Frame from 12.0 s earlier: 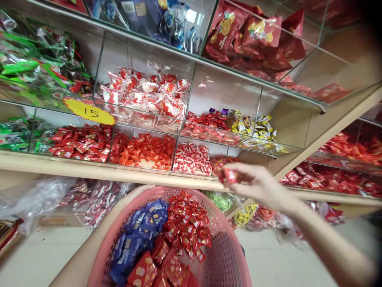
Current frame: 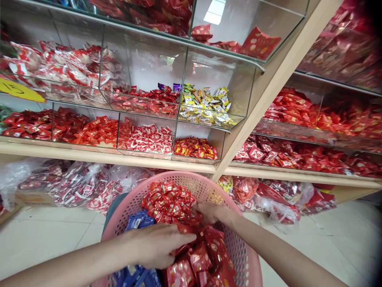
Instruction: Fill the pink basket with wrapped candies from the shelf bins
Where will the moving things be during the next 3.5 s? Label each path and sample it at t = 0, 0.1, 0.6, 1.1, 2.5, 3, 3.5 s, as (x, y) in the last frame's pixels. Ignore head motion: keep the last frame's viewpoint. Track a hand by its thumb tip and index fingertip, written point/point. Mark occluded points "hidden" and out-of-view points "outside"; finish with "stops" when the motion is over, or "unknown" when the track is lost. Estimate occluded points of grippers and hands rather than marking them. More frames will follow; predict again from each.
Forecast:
pink perforated plastic basket: (181, 235) (181, 235) (181, 235) (181, 235) (181, 235) (181, 235) (174, 227)
bunch of large red snack packets: (198, 257) (199, 257) (195, 257) (194, 257) (188, 243) (193, 247) (185, 248)
left hand: (172, 259)/(195, 244) (174, 251)/(191, 247) (196, 226)/(194, 224) (196, 223)/(189, 225) (178, 240)/(174, 240) (177, 234)/(174, 244) (152, 177)/(155, 172)
right hand: (204, 227)/(194, 216) (204, 227)/(194, 216) (204, 229)/(199, 221) (202, 228)/(198, 219) (196, 236)/(190, 235) (203, 213)/(203, 216) unknown

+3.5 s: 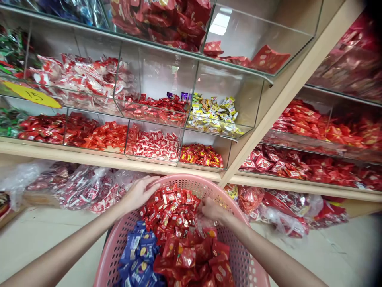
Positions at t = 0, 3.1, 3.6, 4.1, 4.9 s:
pink perforated plastic basket: (181, 238) (180, 240) (181, 241) (181, 239) (180, 228)

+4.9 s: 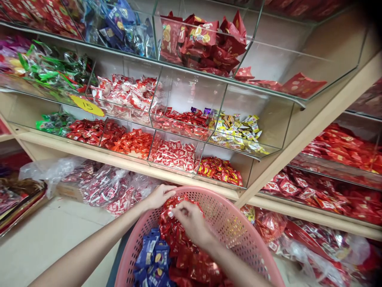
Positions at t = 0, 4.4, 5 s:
pink perforated plastic basket: (196, 243) (196, 243) (199, 214)
bunch of large red snack packets: (200, 272) (220, 272) (234, 241)
left hand: (178, 192)/(183, 188) (188, 180)/(191, 175) (188, 179)/(193, 173)
right hand: (174, 208)/(174, 215) (215, 225)/(209, 211) (194, 248)/(185, 234)

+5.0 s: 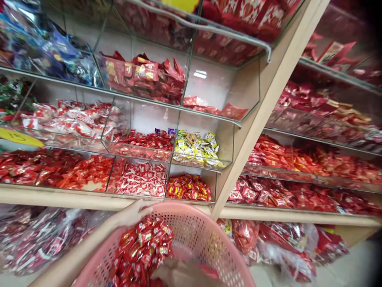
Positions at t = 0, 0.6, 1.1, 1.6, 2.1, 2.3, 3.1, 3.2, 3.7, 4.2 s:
pink perforated plastic basket: (167, 251) (166, 239) (167, 235) (164, 269) (166, 278) (165, 278) (166, 238) (166, 237) (165, 240) (165, 247)
bunch of large red snack packets: (206, 275) hidden hidden outside stops
yellow and white wrapped candy: hidden hidden hidden (203, 153) (197, 186) (184, 242) (176, 249) stops
yellow and white wrapped candy: hidden hidden hidden hidden hidden hidden hidden hidden (191, 146) (201, 138)

